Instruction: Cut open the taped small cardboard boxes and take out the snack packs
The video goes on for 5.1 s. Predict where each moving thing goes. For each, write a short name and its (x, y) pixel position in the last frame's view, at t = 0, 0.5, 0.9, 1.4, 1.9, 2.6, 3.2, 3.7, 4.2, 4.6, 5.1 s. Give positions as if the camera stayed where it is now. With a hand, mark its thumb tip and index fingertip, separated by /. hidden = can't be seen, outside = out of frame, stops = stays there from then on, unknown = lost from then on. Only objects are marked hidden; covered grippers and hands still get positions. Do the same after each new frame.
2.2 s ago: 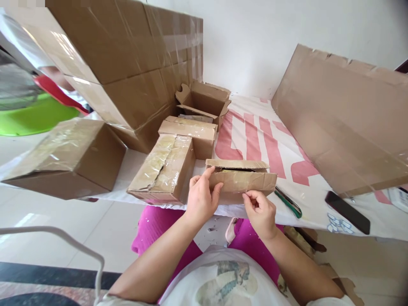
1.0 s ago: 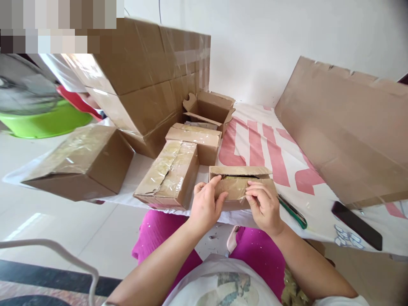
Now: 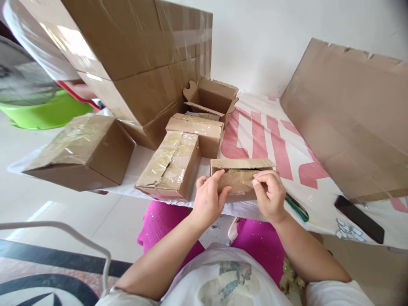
small cardboard box: (241, 178) (242, 178) (241, 177) (242, 178) (241, 177) (244, 179) (245, 177) (247, 177) (248, 179) (250, 176) (252, 178)
strip of clear tape: (250, 181) (255, 177) (259, 177) (250, 177) (251, 181) (262, 190) (260, 188) (260, 190) (262, 198) (263, 194) (264, 200)
left hand: (228, 185)/(225, 170) (228, 185)/(225, 171) (227, 184)/(224, 172) (227, 185)/(224, 174) (228, 185)/(224, 174) (228, 186)/(224, 176) (227, 184)/(223, 174) (229, 184)/(226, 174) (229, 187)/(229, 179) (257, 185)/(256, 181) (258, 183)/(255, 186)
right hand: (256, 181)/(254, 183) (262, 175)/(262, 180) (266, 177)/(266, 180) (248, 175)/(250, 177) (252, 179)/(253, 187) (269, 187)/(269, 195) (269, 198)/(264, 200) (262, 185)/(259, 187) (264, 196)/(263, 197) (265, 192)/(261, 193) (267, 200)/(261, 201)

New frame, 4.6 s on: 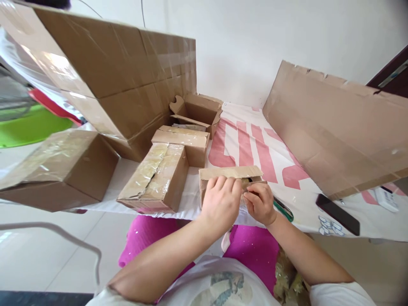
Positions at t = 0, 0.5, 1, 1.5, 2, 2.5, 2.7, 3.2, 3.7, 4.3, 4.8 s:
small cardboard box: (232, 182) (235, 183) (231, 177) (231, 179) (233, 183) (228, 185) (225, 183) (233, 180) (225, 185) (226, 187) (210, 161)
yellow snack box: hidden hidden hidden (231, 177) (231, 177) (231, 177) (231, 177) (231, 177) (231, 177) (222, 185) (300, 165)
strip of clear tape: (244, 197) (245, 203) (228, 235) (237, 235) (268, 242) stops
left hand: (238, 190)/(238, 186) (241, 188)/(240, 191) (238, 177)/(236, 180) (239, 196)/(240, 190) (225, 195)/(225, 193) (226, 204)/(219, 189) (219, 198)/(211, 179) (219, 189)/(221, 174) (187, 179)/(190, 165) (217, 214)/(210, 200) (202, 185)/(207, 173)
right hand: (247, 195)/(243, 197) (249, 203)/(243, 204) (236, 218)/(235, 225) (244, 237)/(250, 241) (273, 246)/(279, 242) (243, 197)/(235, 190) (233, 180)/(232, 161) (258, 166)/(241, 154) (260, 177)/(247, 173) (236, 190)/(234, 178) (298, 175)/(296, 163)

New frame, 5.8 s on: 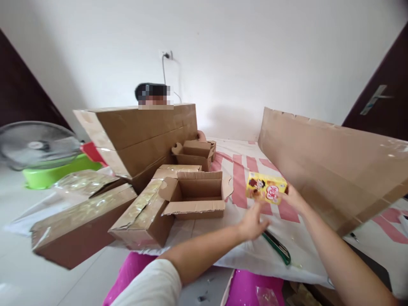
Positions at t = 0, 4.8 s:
small cardboard box: (196, 196) (191, 173)
yellow snack box: (266, 189) (198, 187)
left hand: (267, 221)/(264, 202) (186, 214)/(177, 207)

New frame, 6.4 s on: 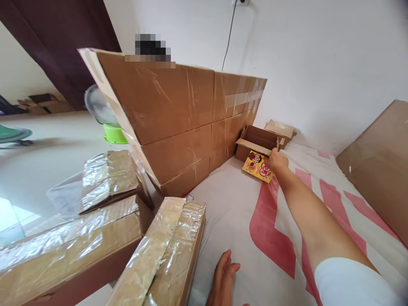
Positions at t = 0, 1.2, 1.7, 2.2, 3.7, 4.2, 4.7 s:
small cardboard box: (164, 255) (164, 255) (219, 229) (211, 241) (270, 259) (286, 287) outside
small cardboard box: (73, 255) (73, 255) (73, 255) (80, 263) (179, 282) stops
small cardboard box: (112, 180) (112, 180) (112, 180) (112, 180) (78, 247) (85, 292) (79, 293)
left hand: (243, 303)/(239, 268) outside (193, 281)/(198, 254) outside outside/(29, 272) outside/(79, 275) outside
right hand: (268, 161)/(273, 154) (204, 275)/(213, 215) (251, 242)/(239, 216) (188, 302)/(224, 250) outside/(298, 288) outside unknown

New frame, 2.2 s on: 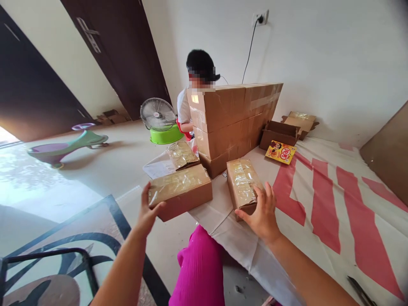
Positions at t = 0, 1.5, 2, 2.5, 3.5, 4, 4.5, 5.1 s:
small cardboard box: (245, 187) (281, 198) (291, 210) (334, 269) (325, 264) (338, 271) (344, 275) (340, 290)
small cardboard box: (180, 191) (232, 197) stops
small cardboard box: (183, 155) (179, 182) (190, 194) (187, 192) stops
green utility knife: (360, 292) (360, 292) (360, 292) (360, 292) (330, 244) outside outside outside
left hand: (164, 196)/(150, 182) (164, 192)/(164, 189) (185, 206)/(188, 188) (290, 258)/(306, 253) (294, 265)/(304, 261) (294, 263)/(306, 261) (317, 265)/(311, 236) (298, 299)/(307, 298)
right hand: (236, 208)/(254, 187) (285, 220)/(297, 206) (304, 241)/(313, 222) outside/(394, 284) (350, 252)/(317, 233) outside outside outside

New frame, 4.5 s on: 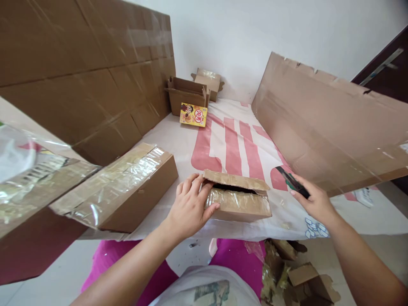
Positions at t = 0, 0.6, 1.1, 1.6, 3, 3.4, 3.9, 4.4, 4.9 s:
small cardboard box: (237, 196) (217, 212) (226, 205) (234, 196) (249, 223) (213, 171) (223, 176) (210, 149) (183, 120)
green utility knife: (294, 183) (286, 202) (281, 216) stops
green drink carton: hidden (230, 202) (230, 202) (230, 202) hidden (263, 209) (230, 216) stops
left hand: (219, 202)/(215, 183) (205, 239)/(211, 232) (226, 211)/(218, 199) (214, 217)/(211, 197) (214, 243)/(217, 242) (193, 192)/(189, 193) (197, 188)/(196, 187) (197, 171)/(179, 154) (201, 177)/(201, 169)
right hand: (291, 189)/(289, 175) (278, 195)/(273, 192) (260, 193)/(255, 183) (260, 191)/(258, 173) (248, 221)/(240, 209) (271, 222)/(263, 198) (245, 204)/(247, 192) (224, 165)/(225, 159) (197, 137)/(200, 136)

